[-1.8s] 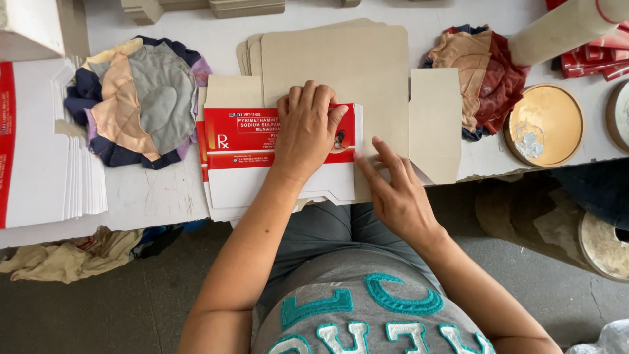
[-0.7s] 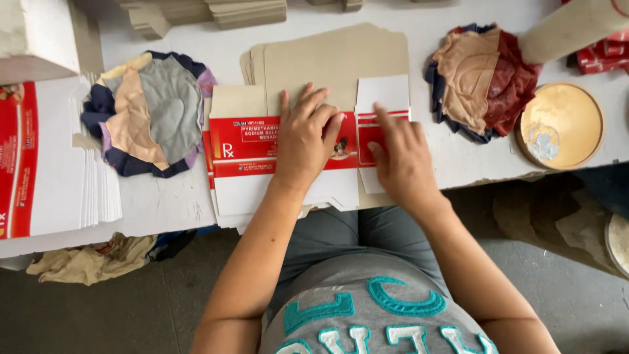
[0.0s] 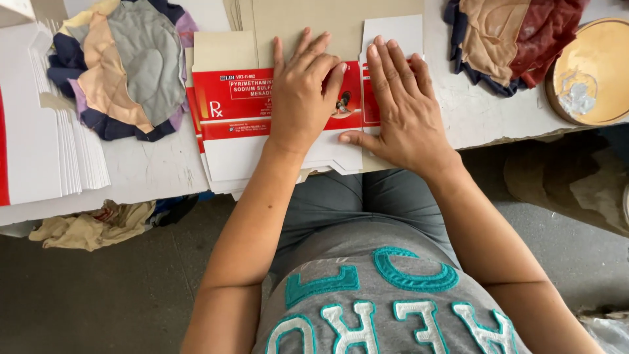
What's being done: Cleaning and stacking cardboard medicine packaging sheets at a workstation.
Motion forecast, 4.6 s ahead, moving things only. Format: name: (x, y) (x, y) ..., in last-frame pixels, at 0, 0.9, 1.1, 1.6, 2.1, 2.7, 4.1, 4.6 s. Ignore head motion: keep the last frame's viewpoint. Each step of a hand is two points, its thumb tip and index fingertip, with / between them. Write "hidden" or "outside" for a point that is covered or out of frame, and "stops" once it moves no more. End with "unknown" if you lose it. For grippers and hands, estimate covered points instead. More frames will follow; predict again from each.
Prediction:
red and white medicine carton sheet: (310, 88) (312, 90) (319, 86) (312, 90) (310, 81) (327, 102) (316, 99) (333, 85)
grey, peach and navy patchwork cloth pad: (122, 67) (231, 63) (316, 108) (320, 142) (195, 96) (155, 103) stops
left hand: (342, 67)/(337, 66) (257, 71)/(254, 35) (363, 106)/(357, 53) (369, 144)/(361, 127) (226, 119)/(222, 67) (373, 121)/(378, 83) (371, 111)/(371, 69) (309, 84)/(301, 56)
right hand: (337, 140)/(378, 48) (378, 102)/(398, 42) (381, 103)/(399, 44) (380, 109)/(398, 45) (354, 113)/(394, 41) (381, 127)/(401, 55) unknown

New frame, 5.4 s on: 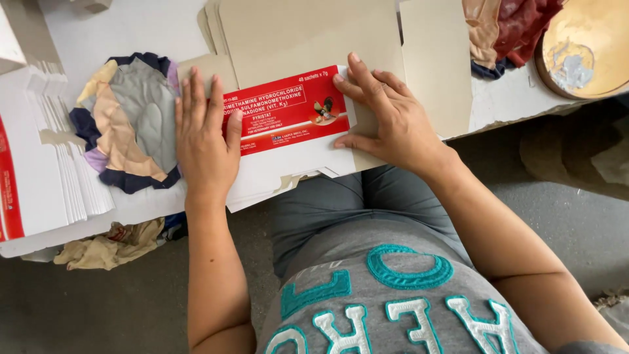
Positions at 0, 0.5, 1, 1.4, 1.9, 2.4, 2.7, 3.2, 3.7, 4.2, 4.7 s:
red and white medicine carton sheet: (314, 93) (323, 96) (331, 103) (332, 96) (328, 97) (318, 96) (317, 93) (311, 91) (313, 95) stops
left hand: (237, 109)/(215, 76) (321, 83)/(317, 64) (334, 86)/(325, 70) (334, 84)/(325, 69) (340, 87)/(325, 73) (333, 84)/(319, 70) (335, 83)/(319, 69) (334, 83)/(318, 70) (333, 83)/(317, 73) stops
right hand: (337, 151)/(355, 58) (350, 148)/(374, 71) (554, 124)/(593, 98) outside outside (375, 101)/(356, 67) (372, 101)/(350, 71) (380, 129)/(353, 104) (385, 149)/(356, 126) (383, 125)/(371, 91) (386, 155)/(356, 130)

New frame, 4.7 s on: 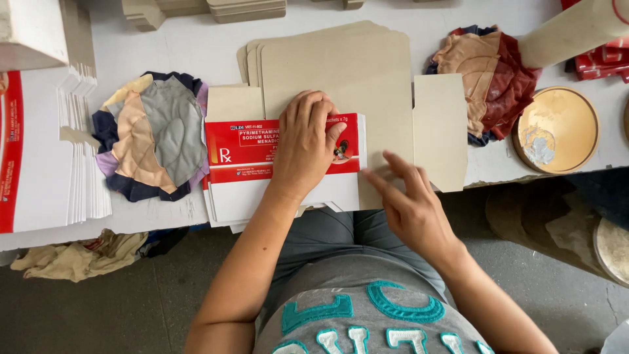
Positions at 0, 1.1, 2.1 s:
right hand: (390, 192)/(368, 167) (382, 192)/(364, 172) (464, 164)/(495, 124)

